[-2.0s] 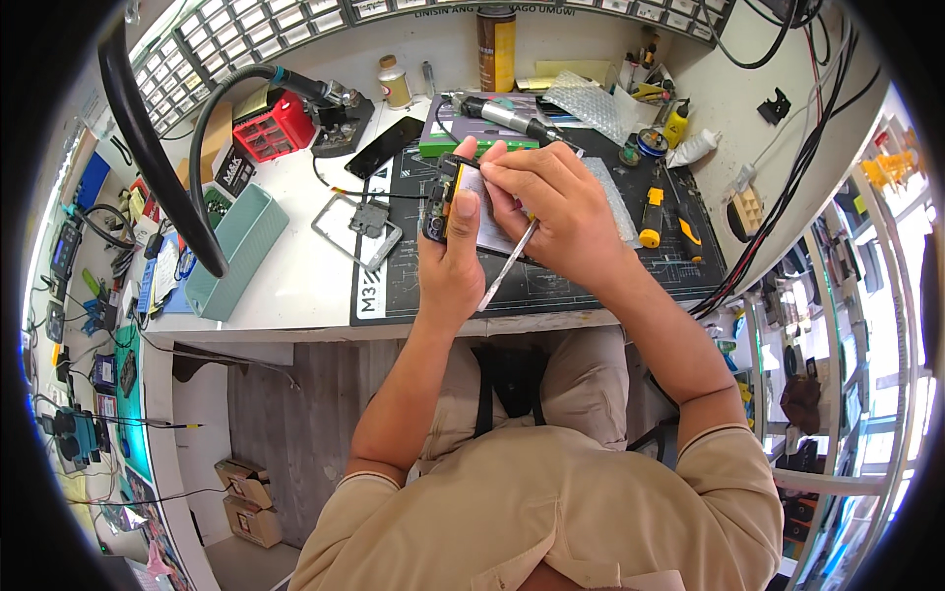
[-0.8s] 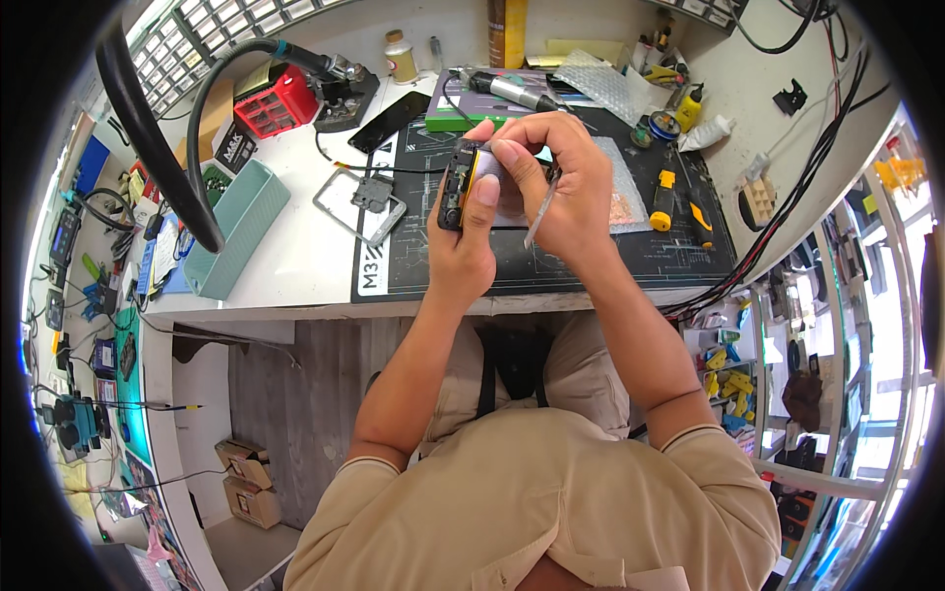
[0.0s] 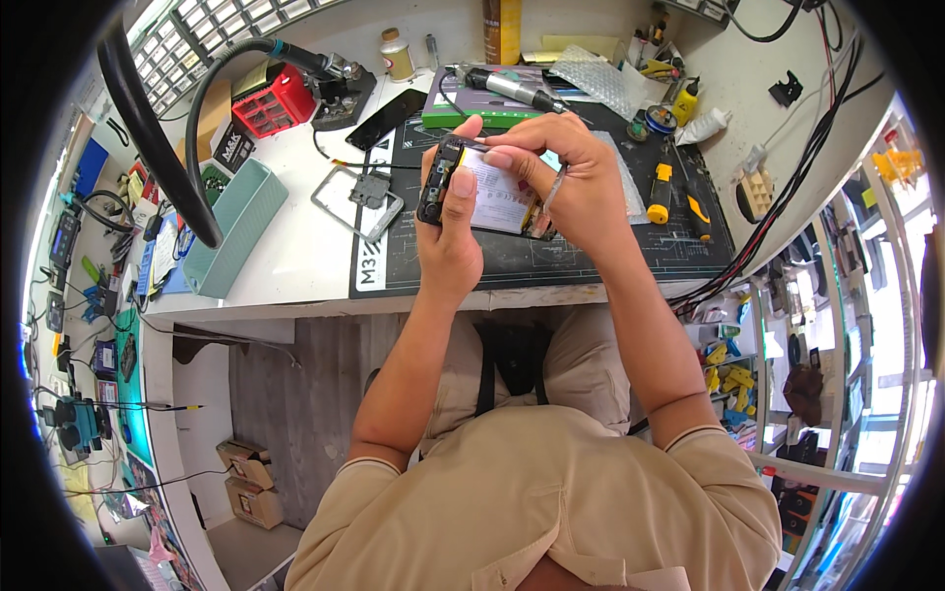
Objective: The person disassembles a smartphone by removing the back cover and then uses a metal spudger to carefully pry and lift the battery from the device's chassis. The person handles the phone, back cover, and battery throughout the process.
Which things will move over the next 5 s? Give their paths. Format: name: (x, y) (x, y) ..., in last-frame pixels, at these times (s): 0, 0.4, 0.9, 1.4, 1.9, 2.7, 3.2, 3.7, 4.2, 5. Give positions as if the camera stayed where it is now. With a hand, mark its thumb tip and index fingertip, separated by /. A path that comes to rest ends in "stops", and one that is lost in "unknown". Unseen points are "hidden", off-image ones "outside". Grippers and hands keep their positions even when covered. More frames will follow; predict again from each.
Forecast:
opened smartphone with exposed battery: (490, 192) (475, 176) (531, 175) (492, 147) (471, 148) (467, 131) (452, 136) stops
thin metal spudger: (555, 188) (595, 192) (638, 199) hidden hidden (536, 173) (604, 132) (569, 154) (563, 152) (597, 138)
left hand: (455, 170)/(470, 130) (405, 154)/(423, 113) (474, 203)/(462, 168) (443, 188)/(461, 165) (452, 131)/(477, 121) (477, 121)/(494, 102) (455, 118)/(477, 99) (454, 118)/(477, 102) (449, 115)/(476, 97) (438, 111)/(476, 97)
right hand: (494, 164)/(496, 144) (544, 153)/(541, 137) (563, 163)/(557, 171) (492, 153)/(492, 131) (478, 150)/(482, 143) (497, 150)/(498, 135) (587, 93)/(534, 130) (518, 137)/(504, 143) (517, 134)/(507, 130) (544, 113)/(526, 113)

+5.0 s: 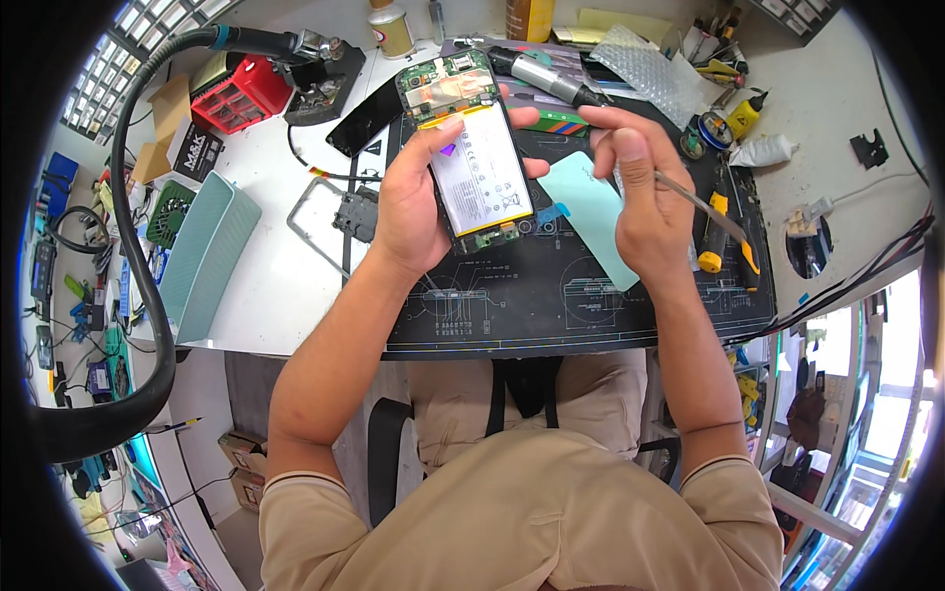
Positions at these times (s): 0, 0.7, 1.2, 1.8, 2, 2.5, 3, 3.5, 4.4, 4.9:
opened smartphone with exposed battery: (467, 152) (466, 148) (471, 149) (469, 150) (470, 147) (468, 145) (472, 151) (471, 150) (466, 132) (464, 130)
thin metal spudger: (673, 186) (560, 249) (564, 226) (549, 221) (554, 232) (555, 236) (542, 233) (541, 235) (538, 228) (561, 193)
left hand: (449, 118)/(502, 93) (450, 112)/(494, 92) (462, 115)/(501, 103) (464, 115)/(497, 102) (465, 116)/(498, 101) (462, 115)/(496, 97) (465, 118)/(501, 106) (468, 117)/(505, 105) (464, 115)/(499, 91) (459, 113)/(495, 86)
right hand: (605, 138)/(576, 130) (535, 204)/(533, 182) (539, 199)/(534, 182) (533, 200)/(536, 187) (536, 203)/(535, 187) (538, 203)/(536, 186) (535, 208)/(537, 195) (534, 205)/(533, 194) (534, 182)/(543, 178) (543, 172)/(556, 159)

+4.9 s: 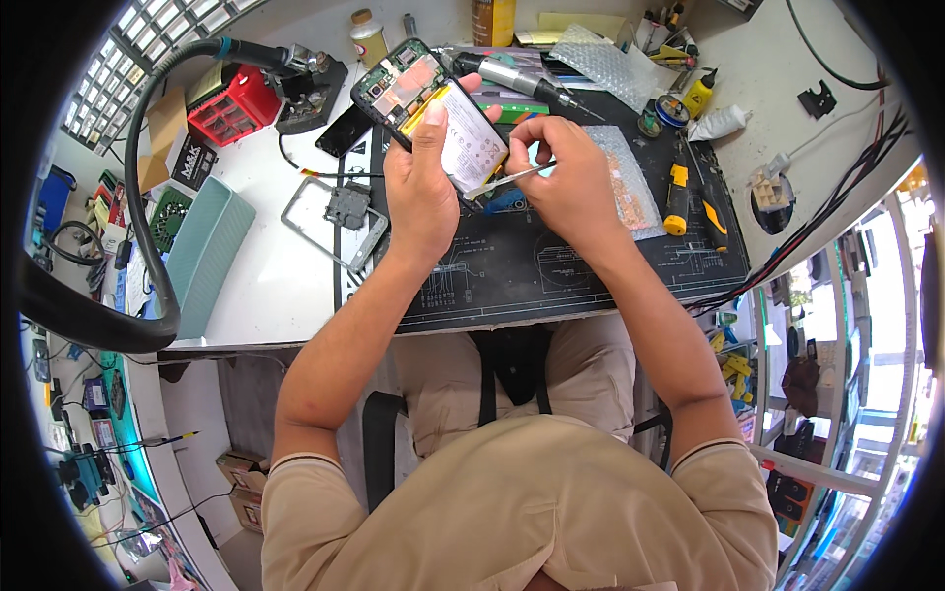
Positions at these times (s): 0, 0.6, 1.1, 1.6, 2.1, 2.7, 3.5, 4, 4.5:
thin metal spudger: (527, 173) (513, 195) (540, 191) (516, 198) (525, 181) (516, 192) (531, 203) (525, 188) (557, 187)

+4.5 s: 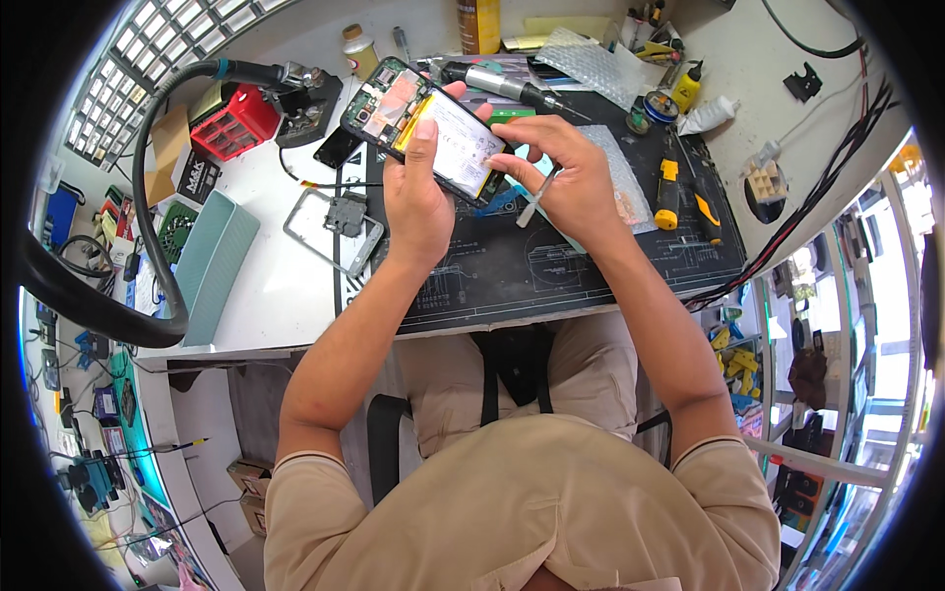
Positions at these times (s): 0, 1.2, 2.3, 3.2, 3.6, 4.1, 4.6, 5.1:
opened smartphone with exposed battery: (428, 130) (422, 142) (435, 152) (438, 165) (435, 160) (434, 159) (433, 164) (437, 167)
thin metal spudger: (543, 188) (557, 184) (557, 213) (587, 191) (552, 195) (577, 169) (552, 168) (556, 188)
left hand: (421, 118)/(447, 88) (401, 125)/(424, 91) (414, 138)/(438, 92) (420, 154)/(436, 105) (430, 151)/(432, 101) (423, 148)/(445, 102) (432, 158)/(437, 111) (438, 157)/(458, 114)
right hand: (494, 167)/(496, 132) (489, 167)/(493, 137) (508, 164)/(518, 150) (502, 174)/(506, 156) (501, 137)/(511, 141) (488, 158)/(496, 137) (485, 143)/(491, 143) (490, 151)/(493, 139)

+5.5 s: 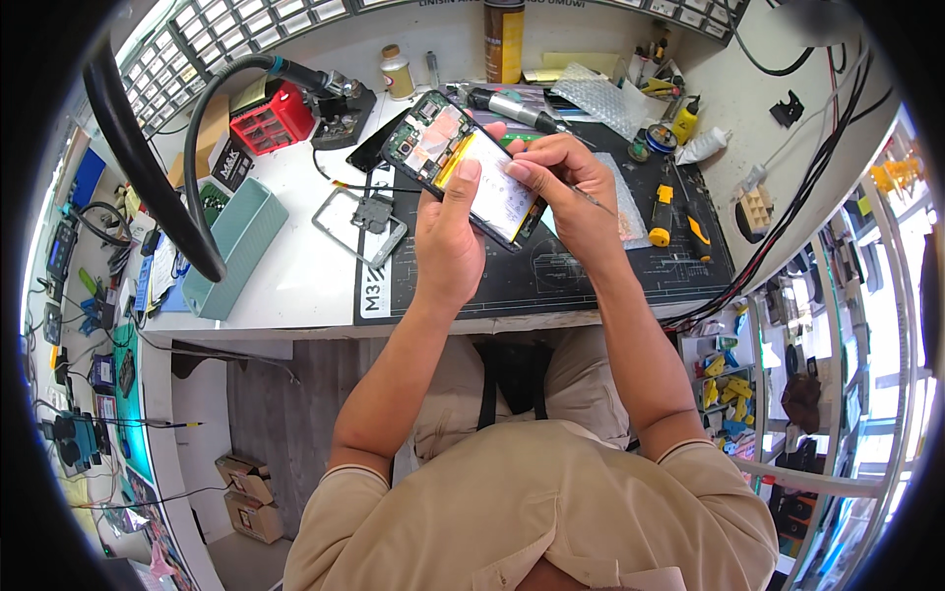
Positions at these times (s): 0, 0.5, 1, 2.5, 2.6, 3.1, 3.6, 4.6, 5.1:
opened smartphone with exposed battery: (461, 168) (467, 168) (468, 166) (460, 166) (466, 165) (466, 168) (465, 177) (440, 172) (424, 179)
thin metal spudger: (585, 195) (568, 181) (555, 204) (554, 210) (570, 187) (570, 178) (589, 177) (568, 210) (522, 259)
left hand: (467, 157)/(489, 129) (470, 159)/(485, 126) (478, 165)/(492, 129) (465, 162)/(478, 118) (467, 163)/(481, 117) (466, 169)/(483, 129) (454, 159)/(482, 125) (405, 151)/(444, 113) (399, 156)/(422, 116)
right hand: (513, 169)/(516, 160) (509, 156)/(514, 155) (507, 156)/(516, 156) (496, 164)/(506, 146) (499, 159)/(509, 144) (506, 141)/(504, 143) (509, 164)/(509, 163) (490, 202)/(490, 176) (470, 247)/(482, 195)

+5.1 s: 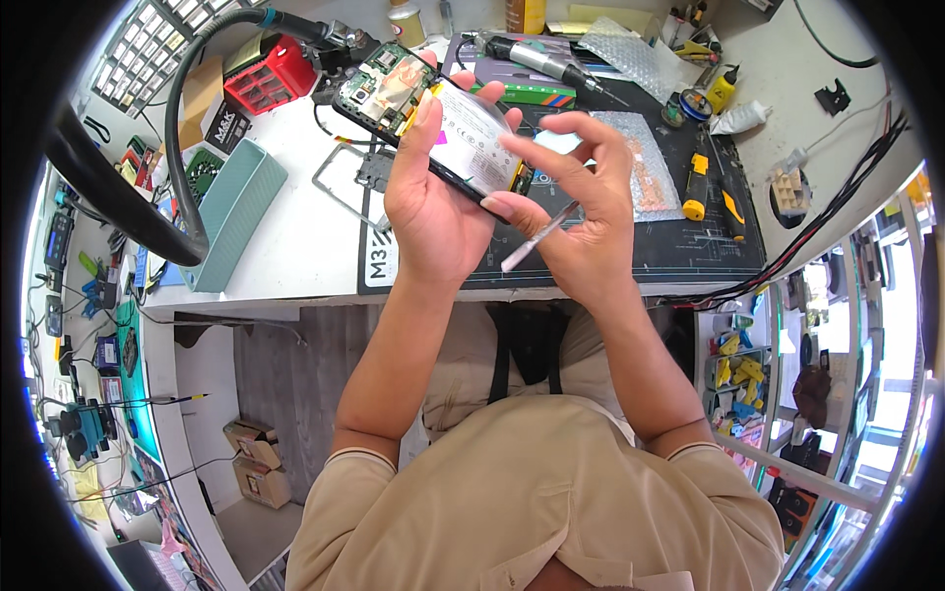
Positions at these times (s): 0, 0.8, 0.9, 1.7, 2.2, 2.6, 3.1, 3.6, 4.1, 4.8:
opened smartphone with exposed battery: (439, 130) (422, 114) (436, 114) (513, 178) (505, 173) (512, 181) (490, 178) (410, 209) (420, 209) (421, 208)
thin metal spudger: (552, 226) (640, 218) (642, 194) (598, 70) (600, 209) (622, 185) (606, 217) (517, 194) (536, 206) (536, 206)
small yellow bottle with black nozzle: (721, 92) (721, 92) (721, 92) (721, 92) (721, 92) (721, 92) (721, 92) (721, 92) (717, 91) (727, 72)
left hand: (408, 102)/(437, 59) (301, 127)/(388, 32) (311, 138)/(393, 30) (519, 172)/(534, 152) (496, 187)/(509, 160) (487, 178)/(506, 155) (460, 158)/(486, 144) (372, 189)/(397, 168) (379, 195)/(400, 169) (382, 193)/(407, 170)
right hand: (492, 210)/(507, 150) (582, 154)/(553, 146) (582, 141)/(527, 149) (520, 101)/(528, 97) (533, 137)/(543, 131) (544, 133)/(545, 138) (545, 170)/(551, 152) (527, 220)/(519, 194) (715, 81)/(726, 97) (716, 66)/(737, 83)

